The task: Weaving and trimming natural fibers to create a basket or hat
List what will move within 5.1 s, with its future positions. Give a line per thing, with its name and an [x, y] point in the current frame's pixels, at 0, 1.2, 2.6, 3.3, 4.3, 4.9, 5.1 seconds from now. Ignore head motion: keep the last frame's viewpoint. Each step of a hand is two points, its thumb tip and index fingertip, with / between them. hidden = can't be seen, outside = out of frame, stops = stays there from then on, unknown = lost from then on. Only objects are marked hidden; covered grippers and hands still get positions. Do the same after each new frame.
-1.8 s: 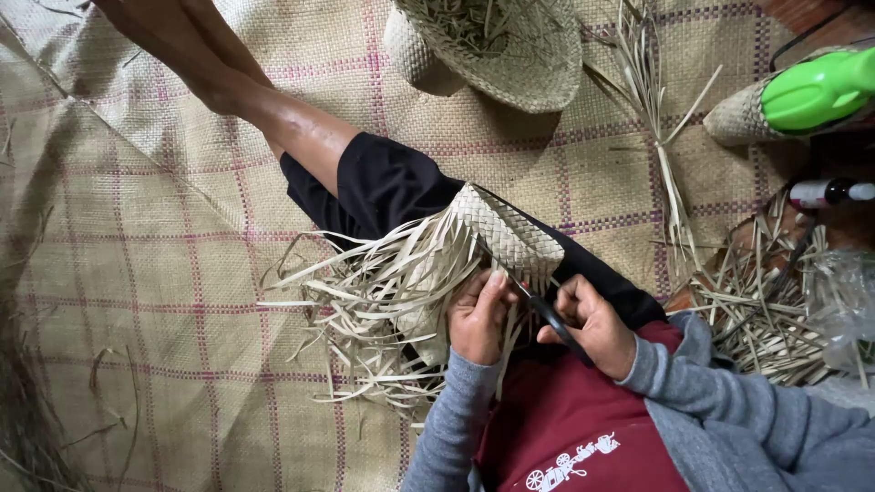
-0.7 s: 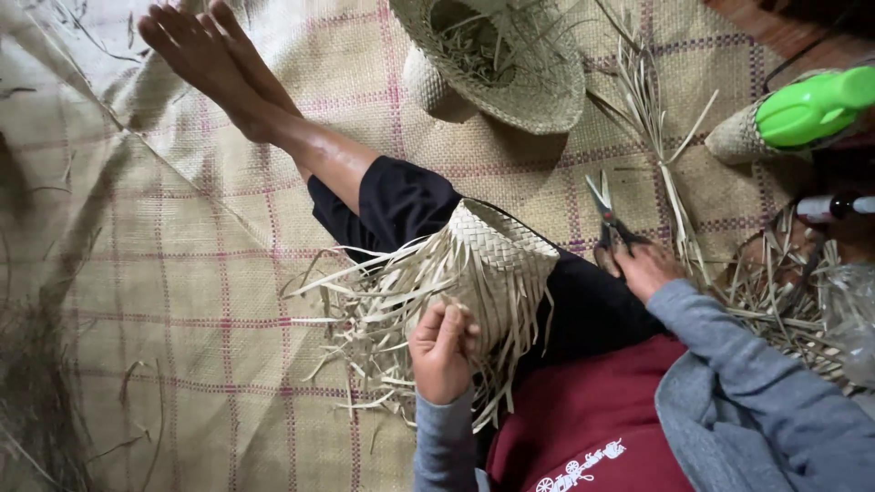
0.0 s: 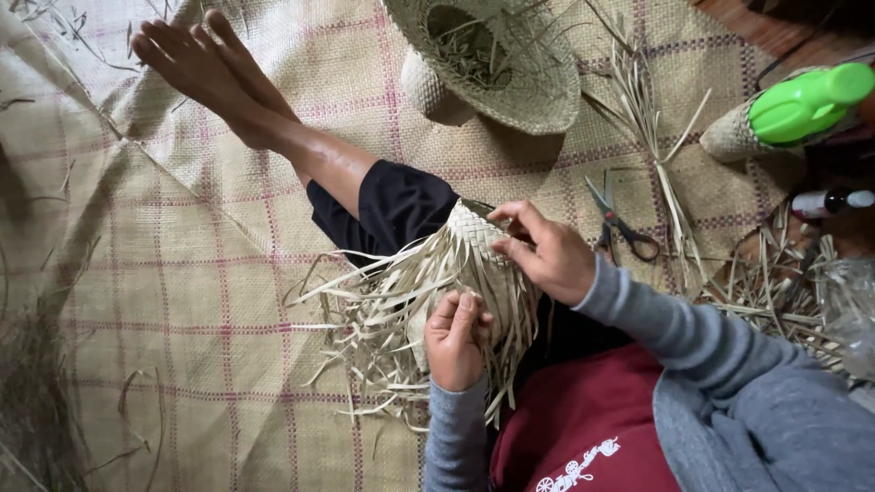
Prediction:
woven straw basket with loose fringe: [472, 277] [459, 298] stops
bunch of cut straw strands: [498, 366] [516, 354] [517, 330] [504, 401] outside [376, 469] [370, 468]
left hand: [463, 294]/[475, 300] [493, 306]/[502, 299] [474, 403]/[484, 395] outside outside [420, 455]/[409, 437] [421, 473]/[406, 437]
right hand: [496, 247]/[494, 214] [502, 320]/[496, 290] [587, 215]/[585, 225] [563, 304]/[566, 310] [607, 141]/[594, 131] [605, 205]/[607, 198] [605, 200]/[615, 189]

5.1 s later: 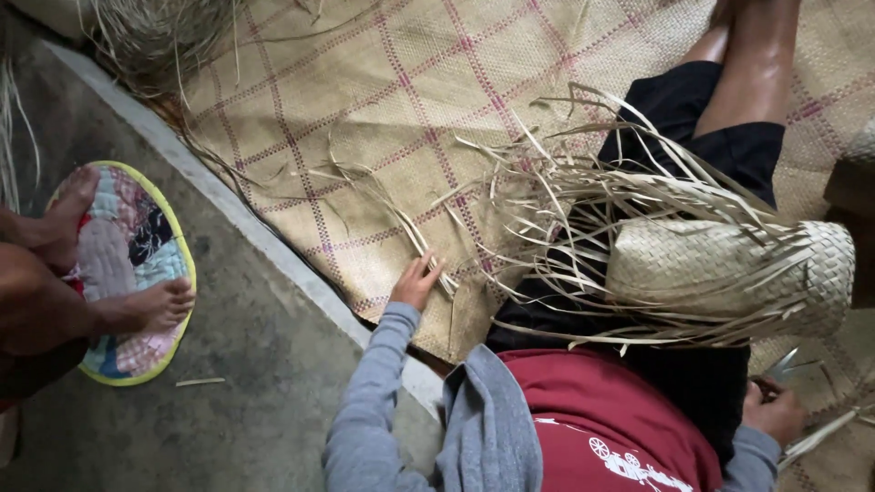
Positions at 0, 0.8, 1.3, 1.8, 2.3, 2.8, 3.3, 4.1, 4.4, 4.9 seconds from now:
woven straw basket with loose fringe: [727, 272] [727, 272] [747, 306] [752, 324] [760, 339] [771, 346] [772, 344] [753, 343] [766, 348] [753, 348]
black-handled scissors: [768, 381] [768, 409] [752, 418] outside [826, 489] [846, 458] [808, 446] [856, 443] [788, 424] [792, 432]
bunch of cut straw strands: [407, 232] [435, 236] stops
bunch of cut straw strands: hidden hidden hidden hidden hidden hidden hidden [689, 398] [712, 395] [703, 392]
left hand: [415, 281]/[447, 257] [678, 272]/[710, 269] [796, 325]/[766, 296] [773, 364]/[765, 360] [780, 385]/[773, 378] [788, 389]/[840, 355] [806, 378]/[808, 369] [795, 379]/[786, 357] [826, 371]/[808, 376] [796, 365]/[784, 367]
right hand: [754, 380]/[772, 387] [724, 408]/[759, 416] [701, 424]/[746, 421] [815, 474]/[822, 446] [730, 484]/[722, 441] outside/[715, 419] [727, 472]/[708, 407] [779, 462]/[731, 430] [684, 423]/[716, 405] [709, 439]/[711, 406]

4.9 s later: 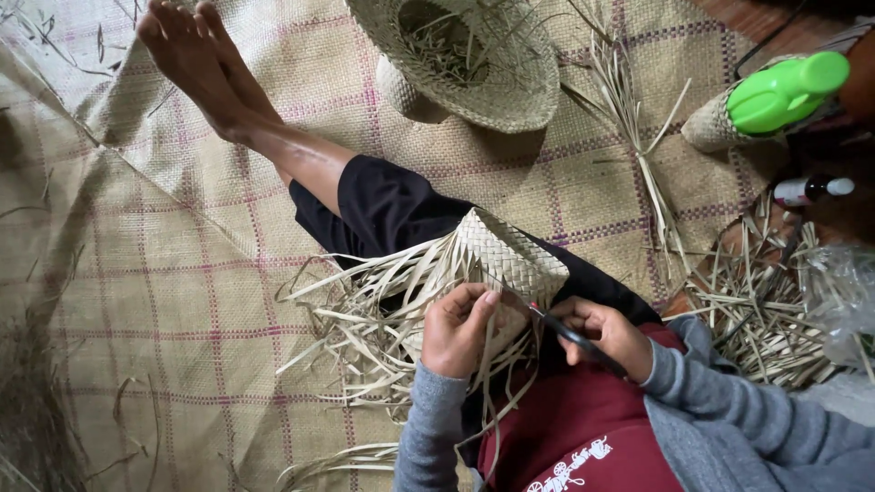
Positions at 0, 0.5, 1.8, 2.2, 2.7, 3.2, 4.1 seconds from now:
left hand: [494, 292]/[499, 293] [501, 304]/[505, 300] stops
right hand: [563, 353]/[548, 317] [558, 368]/[552, 321] [550, 378]/[552, 329] [557, 375]/[551, 330] [559, 375]/[551, 332] [558, 373]/[549, 337] [554, 380]/[550, 334]

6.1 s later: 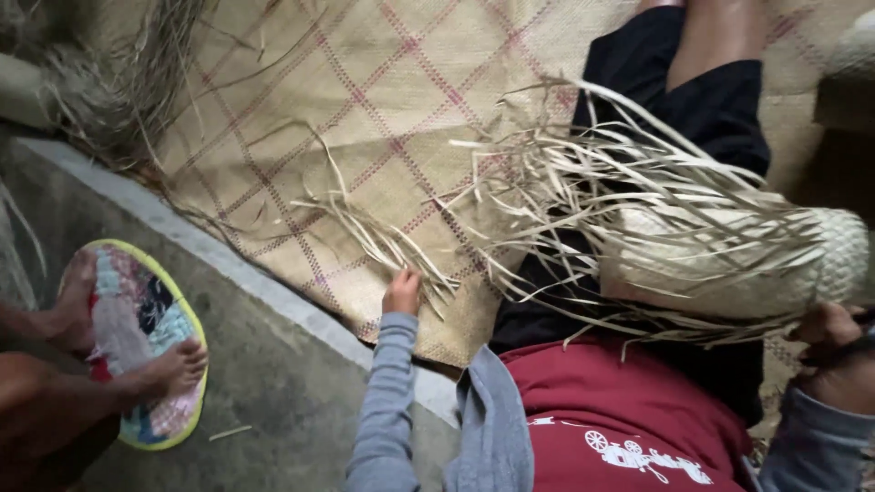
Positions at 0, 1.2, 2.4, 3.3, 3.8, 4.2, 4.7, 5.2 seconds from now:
woven straw basket with loose fringe: [727, 260] [661, 218] [622, 190] [624, 219] [632, 212] [625, 216] [622, 222] [620, 225]
black-handled scissors: hidden [814, 329] [794, 314] [827, 351] [821, 311] [805, 322] [844, 334] [724, 387]
bunch of cut straw strands: [386, 243] [428, 235] stops
left hand: [422, 286]/[420, 271] [716, 283]/[744, 271] [723, 280]/[716, 263] [774, 299]/[763, 287] [765, 297]/[761, 263] [734, 303]/[729, 270] [758, 298]/[734, 295] [736, 278]/[740, 284]

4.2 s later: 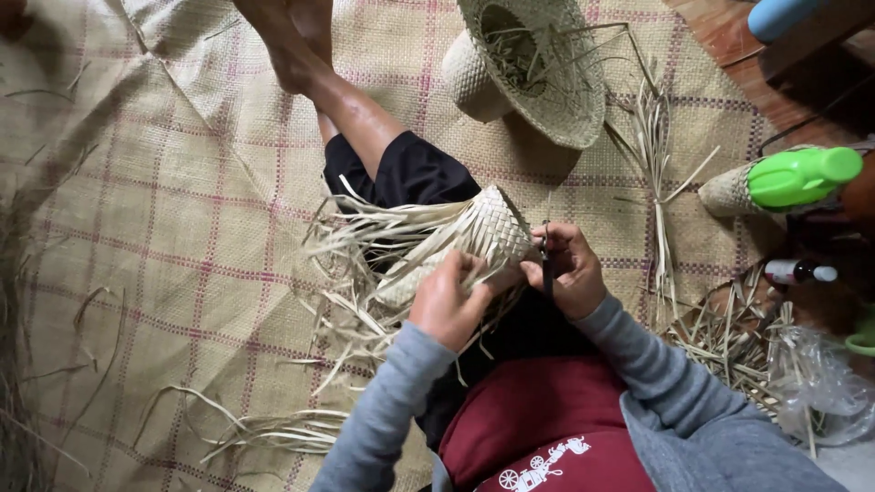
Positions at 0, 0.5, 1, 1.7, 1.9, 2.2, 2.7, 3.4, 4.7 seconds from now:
woven straw basket with loose fringe: [458, 256] [463, 260] [482, 258] [474, 265] [474, 265] [478, 261] [475, 265] [484, 267] [486, 247]
black-handled scissors: [545, 257] [556, 251] [555, 337] [549, 341] [550, 341] [559, 336] [560, 333] [548, 308] [545, 293]
left hand: [491, 290]/[476, 271] [501, 273]/[496, 279] [487, 270]/[496, 268] [476, 256]/[486, 271] [476, 258]/[485, 270] [484, 261]/[492, 274] [487, 264]/[495, 277] [505, 278]/[513, 289] [489, 259]/[496, 260]
right hand: [520, 266]/[540, 230] [532, 272]/[561, 224] [558, 379]/[542, 328] [556, 381]/[534, 338] [554, 379]/[533, 337] [566, 369]/[543, 328] [585, 368]/[549, 344] [580, 331]/[539, 325] [566, 322]/[543, 287]

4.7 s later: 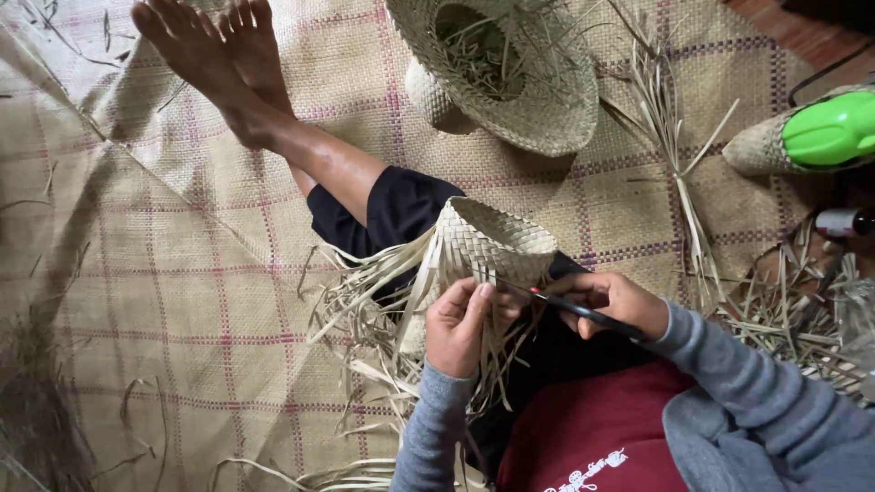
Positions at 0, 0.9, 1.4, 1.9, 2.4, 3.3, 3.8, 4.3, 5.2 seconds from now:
black-handled scissors: [554, 301] [547, 308] [555, 313] [552, 314] [555, 326] [557, 327] [556, 321] stops
left hand: [483, 287]/[492, 284] [492, 291]/[503, 294] [500, 292]/[510, 292] [497, 281]/[504, 281] [504, 286]/[509, 283] [509, 283]/[513, 281] stops
right hand: [581, 332]/[550, 291] [564, 356]/[553, 298] [572, 351]/[554, 308] [562, 356]/[556, 307] [559, 363]/[551, 315] [555, 364]/[547, 320] [560, 365]/[554, 317] [559, 365]/[555, 320] [565, 363]/[562, 317]

